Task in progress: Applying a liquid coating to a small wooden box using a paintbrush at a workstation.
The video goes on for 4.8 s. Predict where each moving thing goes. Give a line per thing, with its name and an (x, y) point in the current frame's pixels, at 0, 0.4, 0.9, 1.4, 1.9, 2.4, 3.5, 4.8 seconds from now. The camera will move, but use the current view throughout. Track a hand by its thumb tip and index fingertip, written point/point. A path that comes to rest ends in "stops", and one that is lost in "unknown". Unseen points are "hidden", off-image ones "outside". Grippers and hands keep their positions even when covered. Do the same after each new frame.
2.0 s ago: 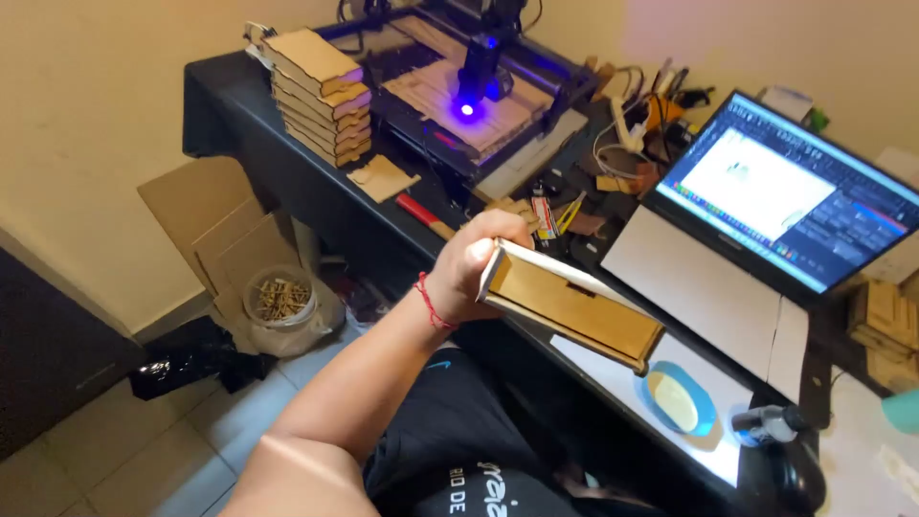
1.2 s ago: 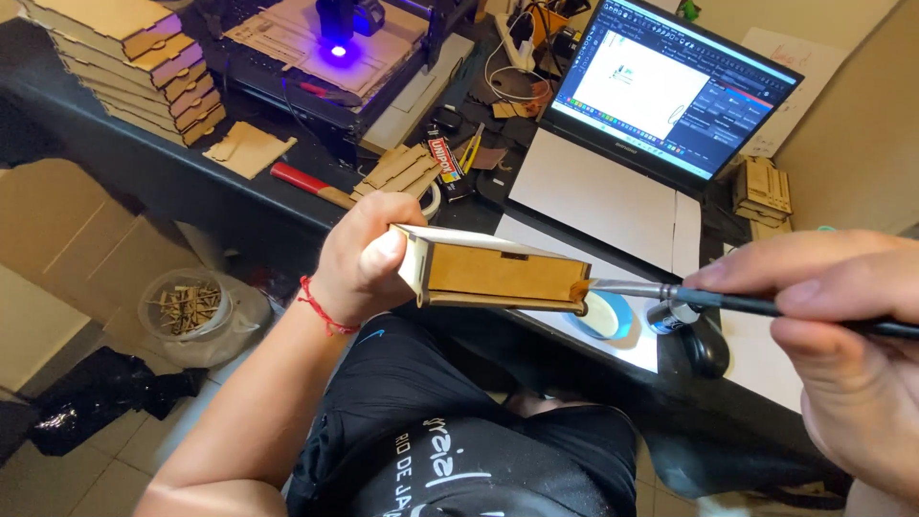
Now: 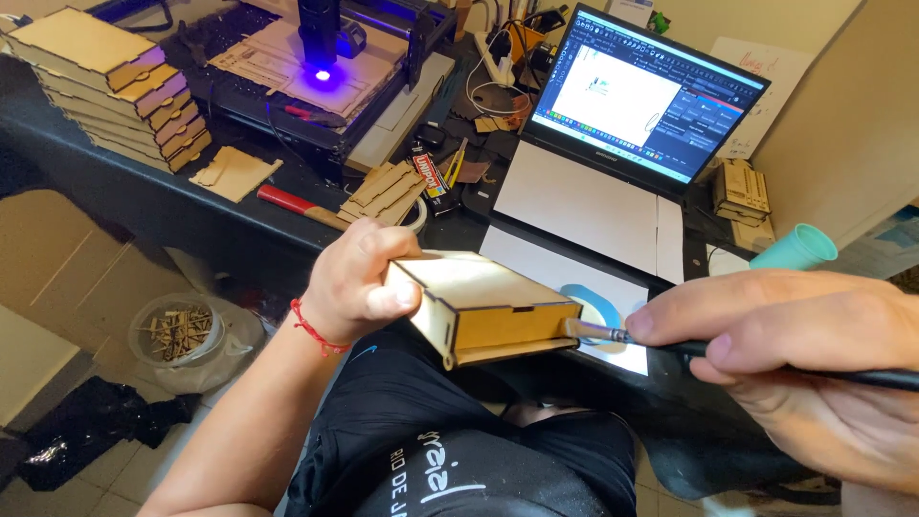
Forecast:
small wooden box: (484, 303) (499, 302) (497, 299) (497, 287) (496, 289) (518, 291) (536, 315) (545, 317)
black-handled paintbrush: (704, 349) (687, 355) (709, 348) (762, 344) (748, 355) (719, 311) (752, 252) (758, 289)
left hand: (418, 292)/(394, 276) (436, 284)/(414, 274) (428, 277)/(417, 275) (427, 252)/(431, 260) (463, 267)/(451, 258) (470, 269)/(441, 263) (476, 284)/(446, 278) (482, 294)/(477, 274)
right hand: (725, 365)/(712, 351) (682, 371)/(690, 351) (721, 371)/(709, 346) (719, 358)/(709, 318) (648, 339)/(628, 314) (660, 329)/(685, 298) (735, 274)/(765, 247) (706, 298)/(722, 275)

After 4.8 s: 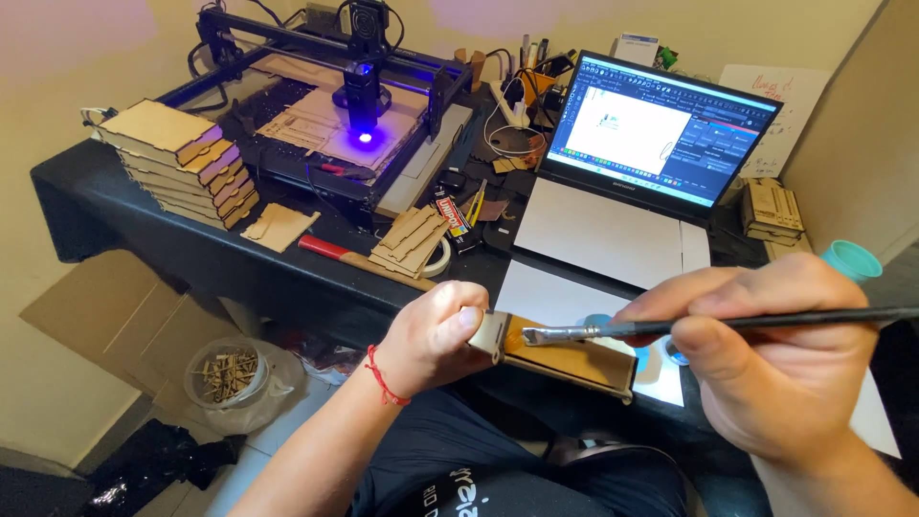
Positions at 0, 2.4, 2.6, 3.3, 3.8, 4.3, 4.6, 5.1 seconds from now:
small wooden box: (557, 355) (538, 349) (552, 369) (548, 386) (553, 380) (555, 386) (549, 380) (554, 393)
black-handled paintbrush: (740, 323) (840, 477) (805, 487) outside (647, 516) (687, 472) (691, 484) (685, 499)
left hand: (499, 333)/(485, 317) (515, 426)/(548, 389) (534, 448)/(557, 364) (525, 460)/(553, 364) (531, 452)/(555, 360) (538, 459)/(560, 366) (532, 459)/(554, 377) (536, 462)/(561, 370)
right hand: (692, 333)/(707, 311) outside/(870, 489) outside/(829, 495) outside/(701, 490) outside/(641, 491) (636, 477)/(659, 455) (643, 502)/(668, 476) outside/(679, 495)

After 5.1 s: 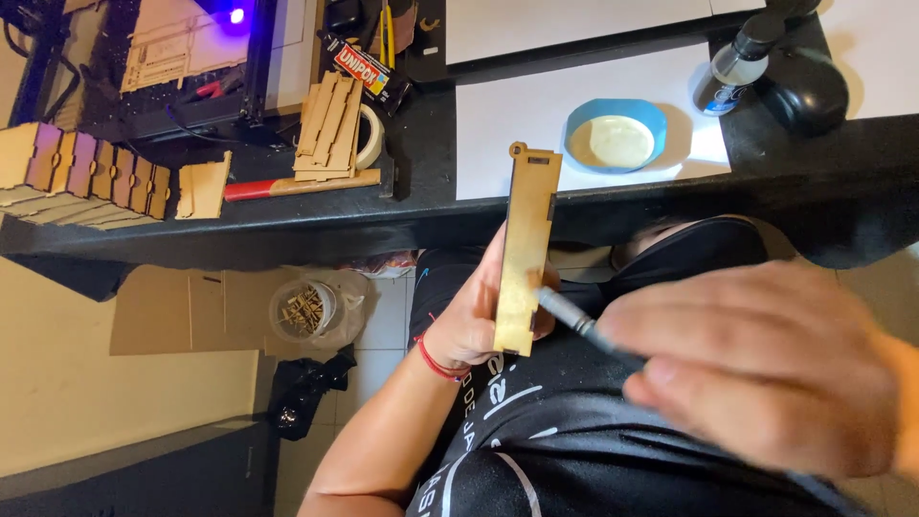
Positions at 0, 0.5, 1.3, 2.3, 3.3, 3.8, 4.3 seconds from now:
small wooden box: (527, 250) (529, 265) (552, 276) (547, 274) (562, 284) (547, 290) (537, 262)
black-handled paintbrush: (675, 381) (771, 269) (818, 228) (865, 250) (910, 264) outside (721, 256)
left hand: (520, 344)/(535, 212) (523, 355)/(538, 214) (534, 359)/(555, 226) (526, 363)/(547, 225) (541, 366)/(561, 223) (539, 363)/(550, 265) (471, 358)/(598, 285)
right hand: (631, 414)/(661, 385) (699, 279)/(729, 240) (739, 239)/(729, 211) (790, 253)/(801, 207) (767, 247)/(798, 230) (888, 153)/(908, 119) (672, 257)/(673, 231)

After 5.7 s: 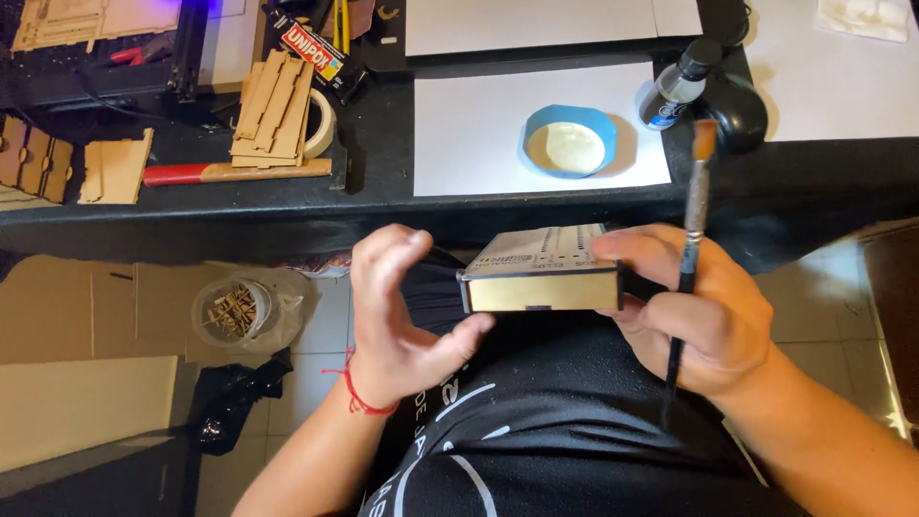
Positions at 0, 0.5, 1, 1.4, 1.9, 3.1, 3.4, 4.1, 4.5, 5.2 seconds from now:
small wooden box: (543, 276) (565, 262) (560, 222) (432, 223) (425, 218) (448, 226) (463, 224) (454, 221) stops
black-handled paintbrush: (686, 276) (711, 254) (711, 224) (806, 174) (784, 179) (706, 101) (709, 111) (589, 253) (546, 319) (583, 252)
left hand: (485, 319)/(426, 244) (510, 317)/(438, 225) (523, 309)/(517, 274) (427, 294)/(465, 250) (424, 280)/(455, 263) (439, 274)/(467, 238) (449, 272)/(483, 248) (436, 276)/(471, 255) (435, 274)/(472, 246) (436, 279)/(474, 248)
right hand: (611, 296)/(652, 308) (632, 276)/(675, 308) (649, 211)/(690, 214) (825, 258)/(757, 211) (696, 151)/(680, 147) (657, 101)/(660, 116) (699, 93)/(685, 109) (535, 234)/(525, 216) (517, 318)/(532, 299) (531, 245)/(540, 220)

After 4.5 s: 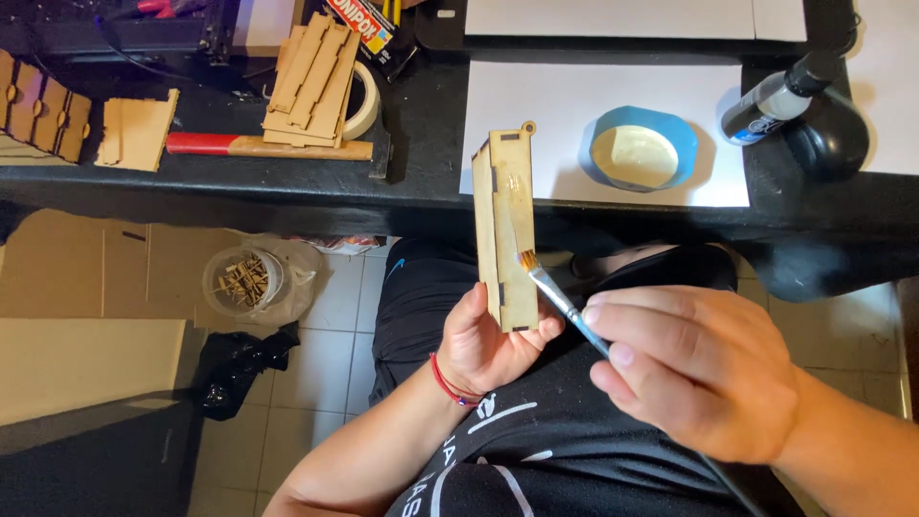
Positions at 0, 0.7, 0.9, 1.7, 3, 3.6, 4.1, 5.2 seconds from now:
small wooden box: (507, 230) (510, 232) (506, 229) (512, 233) (517, 235) (522, 235) (524, 254) (536, 270)
black-handled paintbrush: (639, 381) (722, 324) (708, 365) (701, 367) (727, 396) (723, 369) (750, 289) (785, 299)
left hand: (484, 289)/(526, 260) (485, 294)/(528, 263) (483, 293)/(524, 262) (487, 296)/(525, 264) (486, 297)/(532, 271) (491, 298)/(535, 267) (492, 305)/(536, 275) (497, 318)/(547, 279)
right hand: (597, 369)/(628, 356) (647, 301)/(665, 274) (615, 335)/(625, 317) (625, 359)/(619, 343) (669, 391)/(666, 367) (676, 373)/(672, 344) (692, 266)/(703, 244) (705, 296)/(712, 281)

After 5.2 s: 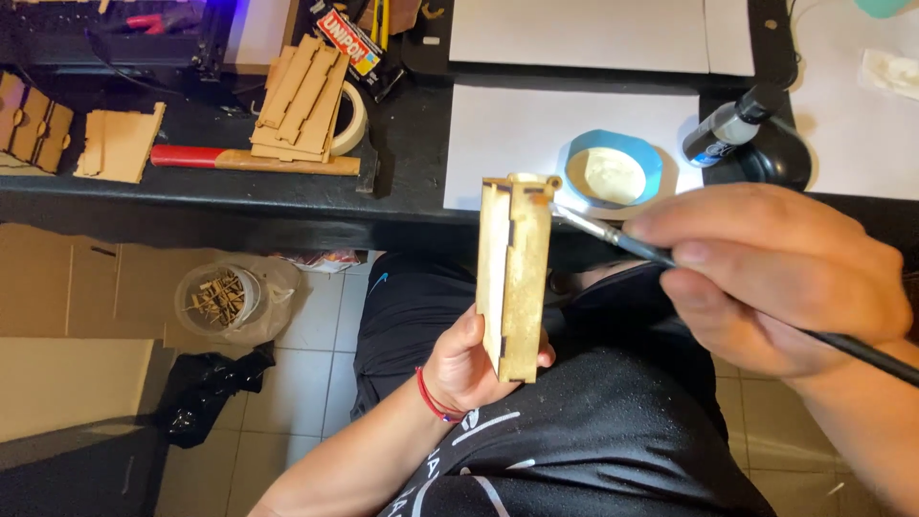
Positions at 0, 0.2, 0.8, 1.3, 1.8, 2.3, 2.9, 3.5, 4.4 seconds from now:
small wooden box: (515, 277) (507, 272) (518, 279) (521, 287) (517, 292) stops
black-handled paintbrush: (732, 290) (704, 371) (733, 276) (774, 237) (834, 176) (793, 269) (783, 240) (764, 285) (752, 395)
left hand: (479, 323)/(527, 286) (478, 319)/(522, 288) (486, 325)/(533, 289) (487, 330)/(537, 295) (484, 334)/(535, 304) stops
right hand: (666, 290)/(671, 276) (626, 358)/(628, 332) (656, 270)/(655, 250) (713, 244)/(711, 228) (783, 185)/(807, 167) (731, 286)/(735, 258) (737, 248)/(758, 226) (721, 302)/(717, 277) (683, 383)/(675, 362)

